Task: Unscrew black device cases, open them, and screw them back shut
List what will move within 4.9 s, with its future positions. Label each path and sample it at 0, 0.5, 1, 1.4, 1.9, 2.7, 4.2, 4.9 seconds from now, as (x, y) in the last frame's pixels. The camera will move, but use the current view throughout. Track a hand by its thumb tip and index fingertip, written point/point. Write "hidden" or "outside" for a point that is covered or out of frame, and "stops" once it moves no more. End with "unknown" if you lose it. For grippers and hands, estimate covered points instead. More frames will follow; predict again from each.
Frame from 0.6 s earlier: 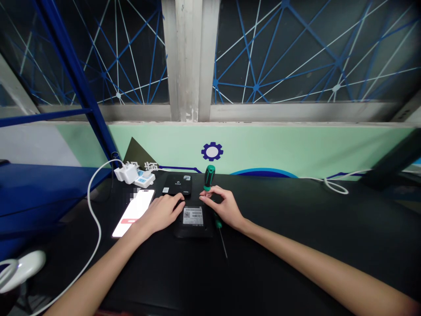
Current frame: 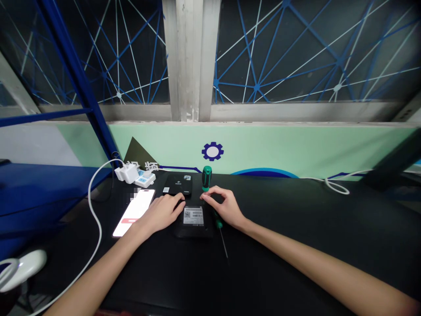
green and black screwdriver: (206, 186) (208, 186) (208, 185) (212, 183) (222, 190) (219, 200) (219, 197) (223, 194)
black device case with white label: (193, 220) (193, 220) (193, 220) (193, 220) (193, 220) (193, 220) (191, 232) (191, 232)
left hand: (184, 202)/(185, 202) (185, 202)/(185, 202) (184, 202)/(185, 201) (185, 202)/(185, 202) (186, 206)/(183, 203) (185, 206)/(187, 196) (179, 214)/(170, 226) (187, 211)/(184, 210)
right hand: (203, 196)/(204, 200) (201, 196)/(205, 201) (203, 195)/(204, 199) (207, 192)/(208, 197) (208, 191)/(206, 195) (206, 195)/(204, 201) (207, 192)/(207, 199) (211, 189)/(213, 192)

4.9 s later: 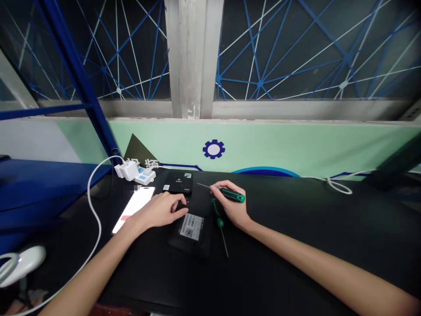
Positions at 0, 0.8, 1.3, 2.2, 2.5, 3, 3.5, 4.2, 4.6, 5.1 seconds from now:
green and black screwdriver: (224, 192) (231, 195) (217, 190) (209, 190) (207, 189) (211, 188) (209, 188) stops
right hand: (211, 187)/(214, 190) (217, 183)/(224, 201) (204, 193)/(211, 192) (200, 200)/(210, 202) (200, 199)/(203, 203) (200, 198)/(204, 203) (201, 198)/(211, 201) (202, 196)/(201, 200) (200, 199)/(212, 200) (202, 196)/(205, 201)

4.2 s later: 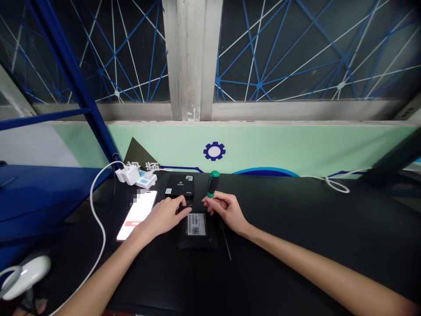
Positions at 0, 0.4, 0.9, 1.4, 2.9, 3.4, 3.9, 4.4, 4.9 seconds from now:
left hand: (191, 208)/(185, 210) (190, 208)/(184, 209) (191, 208)/(185, 209) (191, 208)/(185, 209) (186, 204)/(177, 216) (182, 204)/(178, 214) stops
right hand: (205, 201)/(204, 204) (203, 204)/(215, 205) (205, 201)/(208, 205) (204, 204)/(213, 204) (205, 204)/(209, 205) (204, 206)/(211, 204) (205, 204)/(210, 205) stops

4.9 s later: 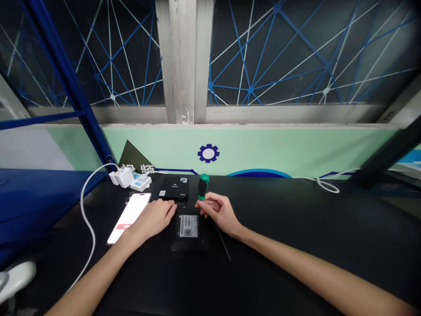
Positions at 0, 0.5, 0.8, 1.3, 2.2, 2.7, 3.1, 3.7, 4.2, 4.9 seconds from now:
green and black screwdriver: (202, 195) (203, 194) (202, 193) (209, 191) (219, 206) (215, 206) (213, 207) (223, 201) (221, 198) (215, 201)
black device case with white label: (189, 229) (189, 229) (189, 229) (189, 229) (189, 229) (189, 229) (189, 229) (189, 229) (187, 238) (189, 236)
left hand: (176, 205)/(171, 216) (176, 205)/(171, 216) (176, 205)/(171, 216) (177, 205)/(171, 217) (177, 205)/(169, 219) (178, 205)/(171, 215) (181, 210)/(185, 207) (184, 213)/(182, 212) (183, 218)/(169, 219) (182, 215)/(165, 219)
right hand: (197, 205)/(201, 206) (198, 204)/(203, 206) (199, 202)/(197, 205) (205, 197)/(202, 201) (210, 195)/(202, 208) (201, 199)/(204, 205) (197, 204)/(202, 209) (211, 189)/(212, 204) (207, 191)/(207, 201) (202, 195)/(204, 206)

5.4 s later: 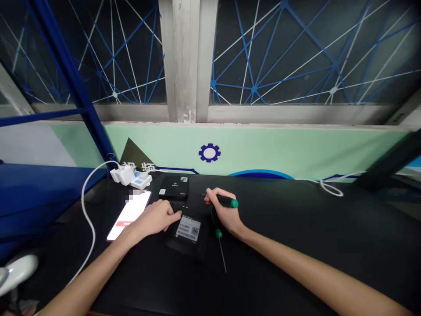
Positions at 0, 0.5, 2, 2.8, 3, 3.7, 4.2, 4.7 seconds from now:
green and black screwdriver: (222, 199) (232, 198) (206, 203) (205, 203) (205, 201) stops
left hand: (183, 213)/(165, 231) (182, 210)/(164, 229) (180, 208)/(179, 208) (181, 209)/(179, 209) stops
right hand: (207, 190)/(208, 204) (223, 182)/(222, 202) (197, 215)/(204, 211) (200, 210)/(203, 218) (202, 208)/(199, 218) (198, 213)/(207, 213) (200, 208)/(201, 215) (198, 213)/(204, 211)

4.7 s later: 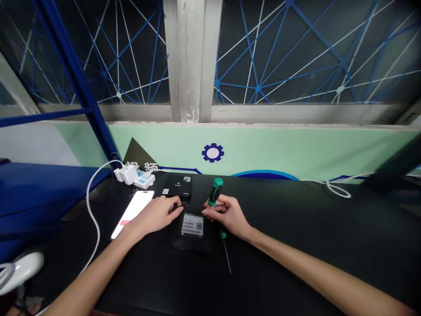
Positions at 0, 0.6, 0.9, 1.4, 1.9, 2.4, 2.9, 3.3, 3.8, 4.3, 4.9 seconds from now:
green and black screwdriver: (212, 200) (209, 197) (211, 197) (208, 197) (211, 198) (209, 197) (218, 192) (228, 192) (225, 205) (218, 208) (231, 196)
left hand: (183, 207)/(180, 210) (183, 207)/(180, 210) (183, 208)/(180, 211) (183, 208)/(180, 211) (182, 208)/(180, 211) (183, 208)/(181, 211) (183, 207)/(180, 210) (183, 208)/(180, 211) (183, 207)/(184, 202) (186, 210)/(190, 207) (187, 218)/(173, 215)
right hand: (202, 213)/(208, 211) (203, 209)/(206, 213) (202, 212)/(207, 212) (204, 209)/(207, 211) (202, 212)/(207, 212) (204, 209)/(206, 212) (211, 201)/(209, 204) (214, 194)/(212, 197) (216, 198)/(205, 203) (208, 203)/(206, 210) (230, 181)/(228, 195)

